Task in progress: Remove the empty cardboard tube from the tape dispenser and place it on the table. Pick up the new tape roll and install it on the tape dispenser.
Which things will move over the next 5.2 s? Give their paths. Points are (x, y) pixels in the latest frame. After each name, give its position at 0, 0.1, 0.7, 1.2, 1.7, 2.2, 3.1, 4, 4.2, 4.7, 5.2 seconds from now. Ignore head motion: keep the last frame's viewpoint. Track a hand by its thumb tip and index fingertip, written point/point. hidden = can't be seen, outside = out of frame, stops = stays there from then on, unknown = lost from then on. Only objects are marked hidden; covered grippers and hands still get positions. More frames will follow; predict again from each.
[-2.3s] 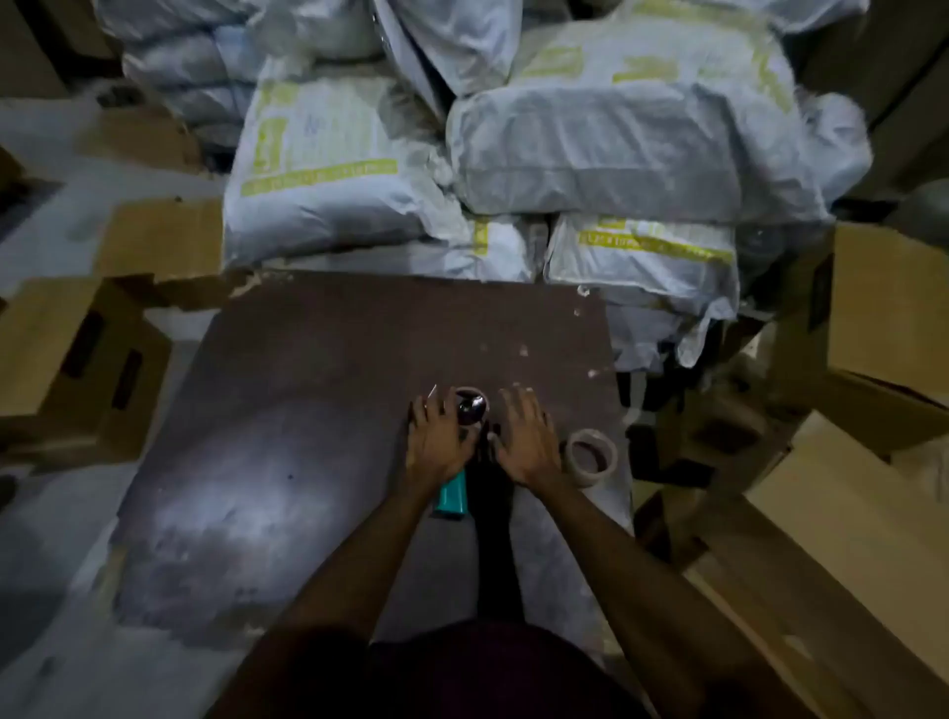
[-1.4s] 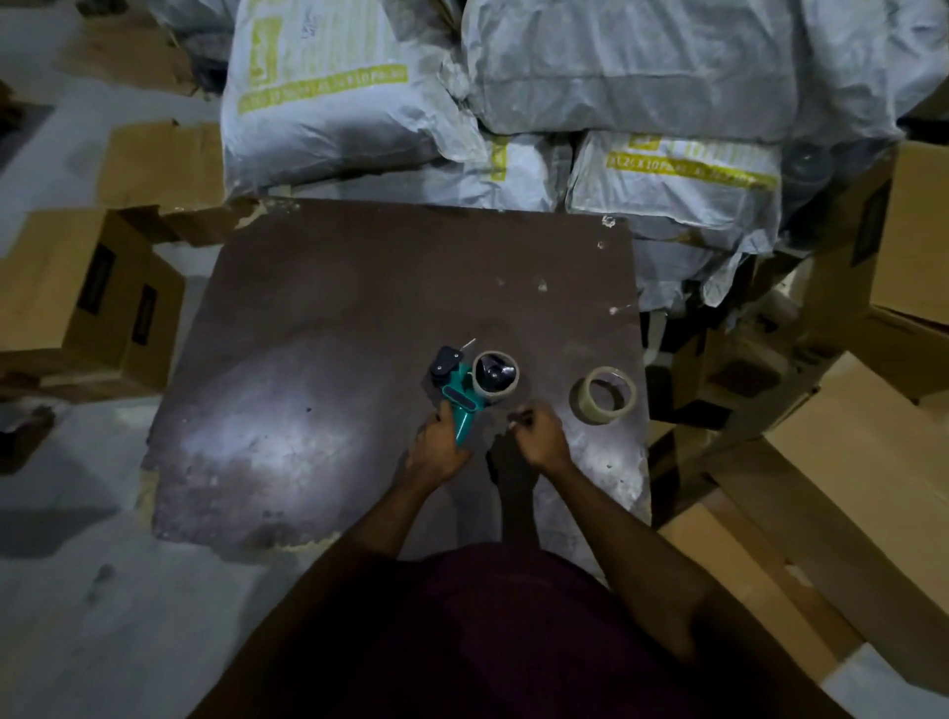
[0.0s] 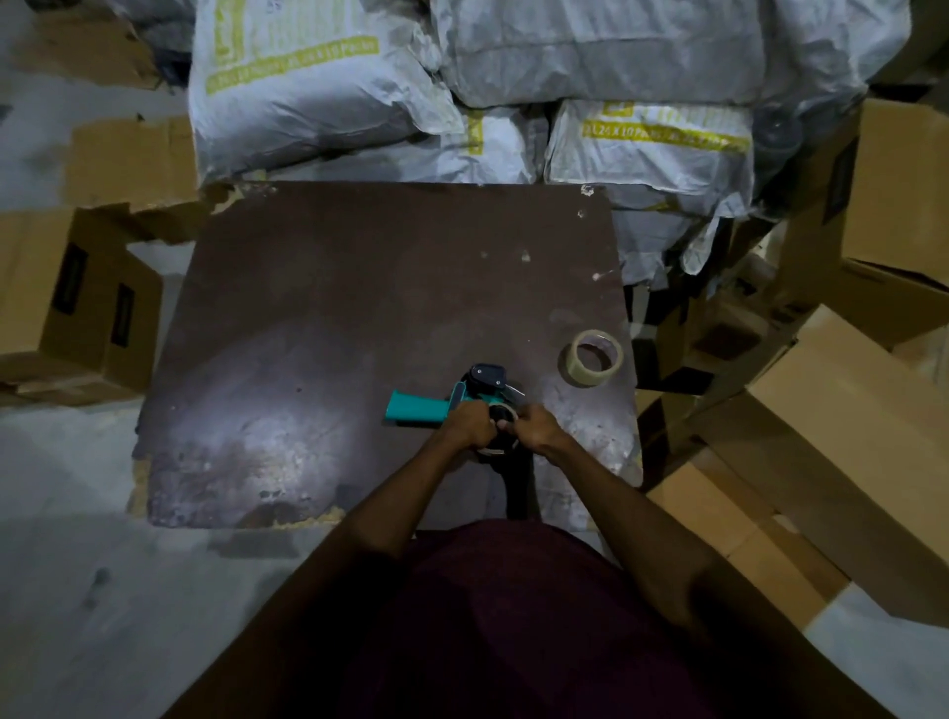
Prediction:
teal tape dispenser: (457, 400) (455, 401) (450, 412) (451, 405) (454, 402) (455, 406) (454, 405) (454, 405) (454, 405) (464, 398) (480, 383)
empty cardboard tube: (498, 427) (498, 426) (499, 432) (500, 423) (507, 413) (508, 415) (431, 364) (317, 372) stops
left hand: (490, 420)/(481, 422) (488, 419)/(480, 418) (495, 423)/(483, 421) (490, 414)/(479, 414) (494, 414)/(488, 413) (494, 411)/(486, 410) (417, 371)/(419, 372) (309, 395)/(300, 393) (366, 408)/(367, 412) (456, 428)/(450, 414) (493, 413)/(475, 407)
right hand: (502, 423)/(508, 425) (503, 421)/(509, 422) (503, 429)/(506, 421) (499, 417)/(506, 408) (511, 410)/(519, 397) (515, 413)/(514, 402) (449, 370)/(437, 354) (333, 391)/(324, 373) (363, 393)/(360, 371) (505, 390)/(490, 370) (528, 406)/(523, 386)

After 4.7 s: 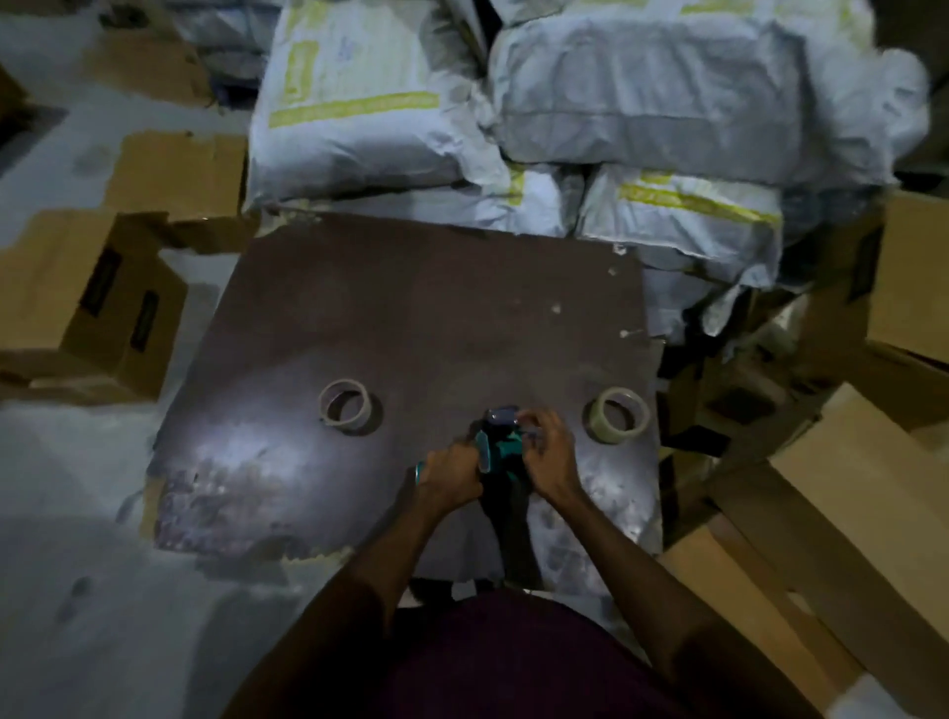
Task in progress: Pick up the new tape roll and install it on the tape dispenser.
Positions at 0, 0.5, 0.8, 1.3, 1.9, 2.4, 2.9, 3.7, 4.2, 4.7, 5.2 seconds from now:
teal tape dispenser: (494, 448) (513, 436) (507, 426) (517, 422) (506, 434) (506, 434) (506, 434) (506, 434) (506, 434) (512, 412) (512, 405)
roll of clear packing tape: (618, 415) (618, 415) (619, 412) (590, 421) (542, 427) (529, 430) (532, 434) (540, 446) (518, 408) (514, 391) (517, 393)
left hand: (480, 476)/(474, 460) (518, 464)/(499, 455) (518, 449)/(494, 444) (506, 424)/(498, 421) (536, 421)/(538, 403) (527, 418)/(520, 413) (516, 419)/(519, 414) (515, 434)/(522, 429) (497, 405)/(499, 398) (494, 382)/(502, 386) (502, 395)/(504, 369)
right hand: (534, 442)/(520, 421) (553, 460)/(550, 439) (600, 440)/(616, 415) (592, 439)/(594, 419) (560, 452)/(560, 435) (546, 446)/(546, 434) (533, 460)/(535, 444) (513, 475)/(552, 417) (503, 432)/(529, 384) (540, 388)/(537, 381) (538, 388)/(541, 384)

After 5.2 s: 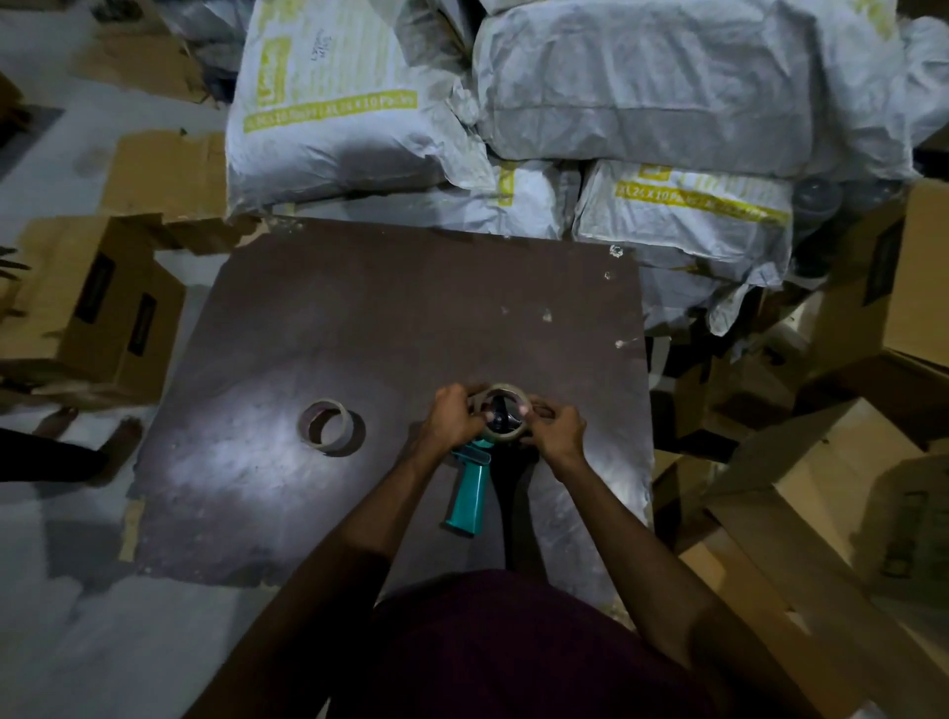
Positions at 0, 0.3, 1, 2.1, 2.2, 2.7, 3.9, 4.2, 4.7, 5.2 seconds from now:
teal tape dispenser: (473, 455) (474, 458) (474, 446) (477, 406) (479, 407) (480, 462) (486, 502) (483, 491) (486, 511) (485, 526)
roll of clear packing tape: (503, 412) (505, 416) (503, 419) (506, 418) (505, 418) (512, 444) (518, 466) (503, 427) (510, 431) (501, 422)
left hand: (484, 418)/(487, 389) (502, 445)/(492, 391) (495, 451)/(490, 385) (510, 410)/(505, 402) (509, 411)/(506, 402) (501, 456)/(508, 418) (479, 479)/(484, 486) (490, 463)/(494, 465) (462, 471)/(463, 482) (472, 442)/(458, 422)
right hand: (522, 410)/(527, 405) (524, 414)/(529, 409) (522, 418)/(530, 413) (520, 420)/(524, 414) (521, 421)/(525, 414) (523, 455)/(529, 439) (520, 466)/(538, 445) (484, 493)/(504, 436) (500, 490)/(526, 425) (503, 501)/(505, 430)

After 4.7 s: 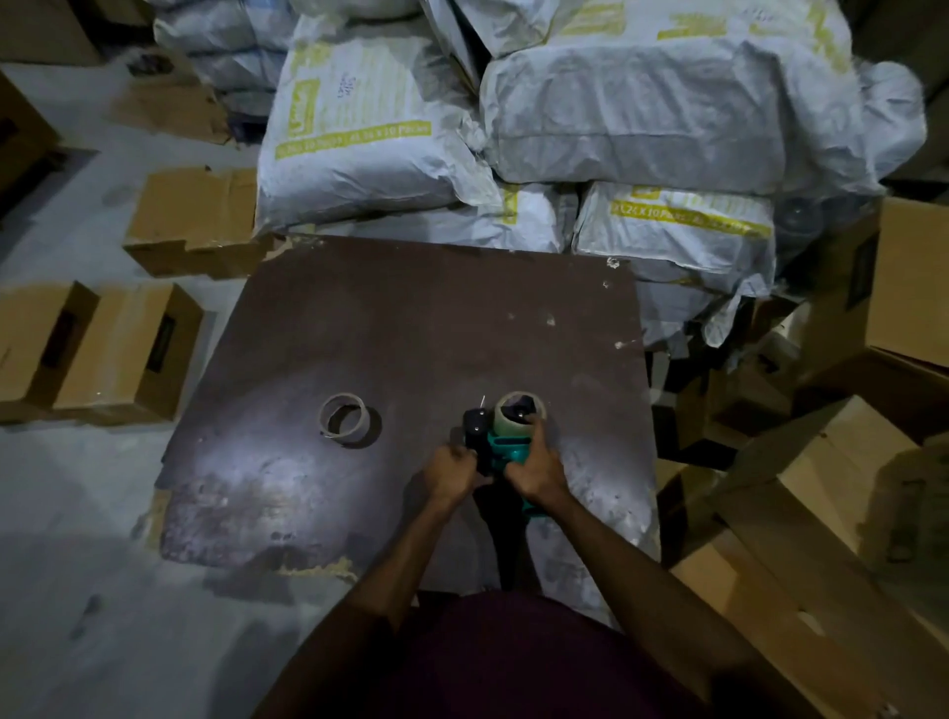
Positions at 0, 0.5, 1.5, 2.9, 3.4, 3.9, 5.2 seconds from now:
roll of clear packing tape: (519, 415) (511, 404) (512, 413) (511, 417) (505, 414) (511, 435) (501, 418)
left hand: (474, 455)/(476, 465) (485, 424)/(471, 407) (518, 435)/(475, 425) (505, 439)/(484, 446) (487, 446)/(478, 444) (493, 457)/(484, 460) (474, 443)/(467, 444)
right hand: (511, 469)/(534, 410) (514, 477)/(515, 412) (512, 484)/(520, 418) (515, 483)/(525, 422) (487, 476)/(516, 418) (489, 484)/(541, 441) (495, 466)/(525, 452)

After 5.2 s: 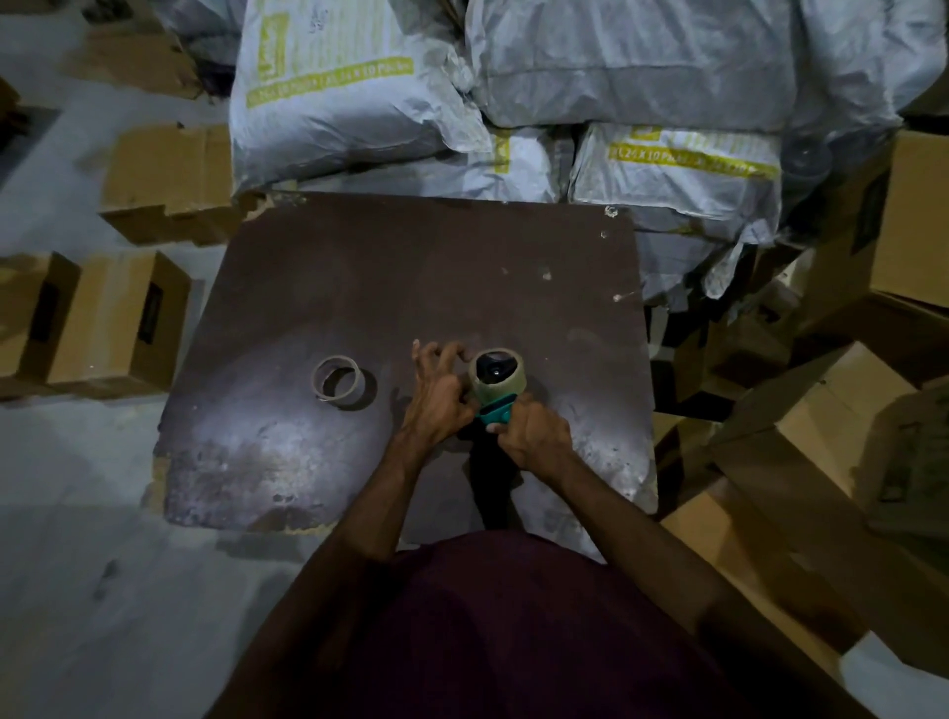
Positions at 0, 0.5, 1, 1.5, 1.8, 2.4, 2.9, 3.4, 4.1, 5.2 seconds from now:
teal tape dispenser: (495, 409) (515, 409) (513, 406) (514, 402) (513, 410) (511, 400) (508, 369) (498, 371) (494, 361) (564, 448)
roll of clear packing tape: (497, 375) (526, 383) (529, 389) hidden hidden hidden hidden (462, 356) (464, 316) (587, 415)
left hand: (470, 401)/(463, 402) (478, 409)/(468, 416) (464, 389)/(456, 391) (483, 371)/(478, 375) (470, 380)/(466, 386) (486, 355)/(484, 343) (494, 372)/(497, 428) (514, 390)/(526, 403) (495, 391)/(482, 381) (531, 456)/(530, 459)
right hand: (492, 423)/(522, 408) (503, 415)/(523, 421) (508, 402)/(517, 412) (510, 395)/(513, 420) (507, 405)/(513, 436) (501, 428)/(503, 435) (498, 400)/(492, 405) (507, 396)/(503, 406) (557, 368)/(510, 399) (634, 452)/(631, 453)

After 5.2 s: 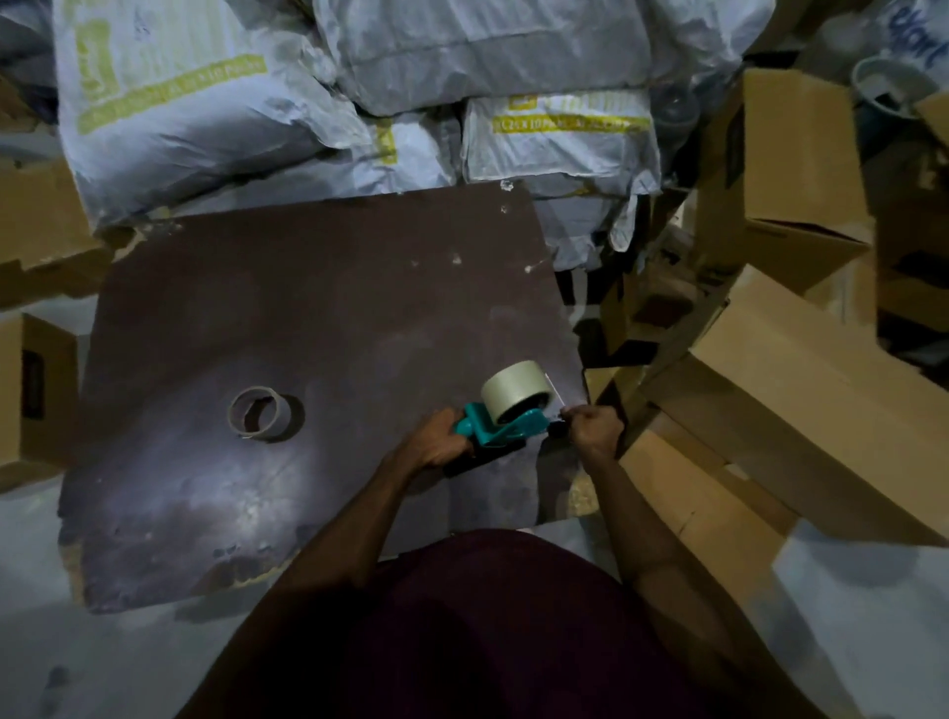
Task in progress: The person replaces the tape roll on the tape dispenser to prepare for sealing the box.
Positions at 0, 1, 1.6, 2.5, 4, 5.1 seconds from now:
teal tape dispenser: (501, 427) (522, 430) (551, 423) (450, 373) (445, 392) (416, 374)
roll of clear packing tape: (516, 390) (548, 397) (580, 402) (416, 364) (477, 374) (434, 351)
left hand: (470, 443)/(471, 446) (496, 436)/(485, 428) (518, 430)/(505, 422) (470, 398)/(471, 392) (441, 422)/(464, 434) (424, 393)/(451, 397)
right hand: (569, 414)/(567, 415) (578, 414)/(589, 420) (592, 419)/(594, 420) (535, 397)/(540, 384) (464, 337)/(460, 318) (423, 382)/(426, 385)

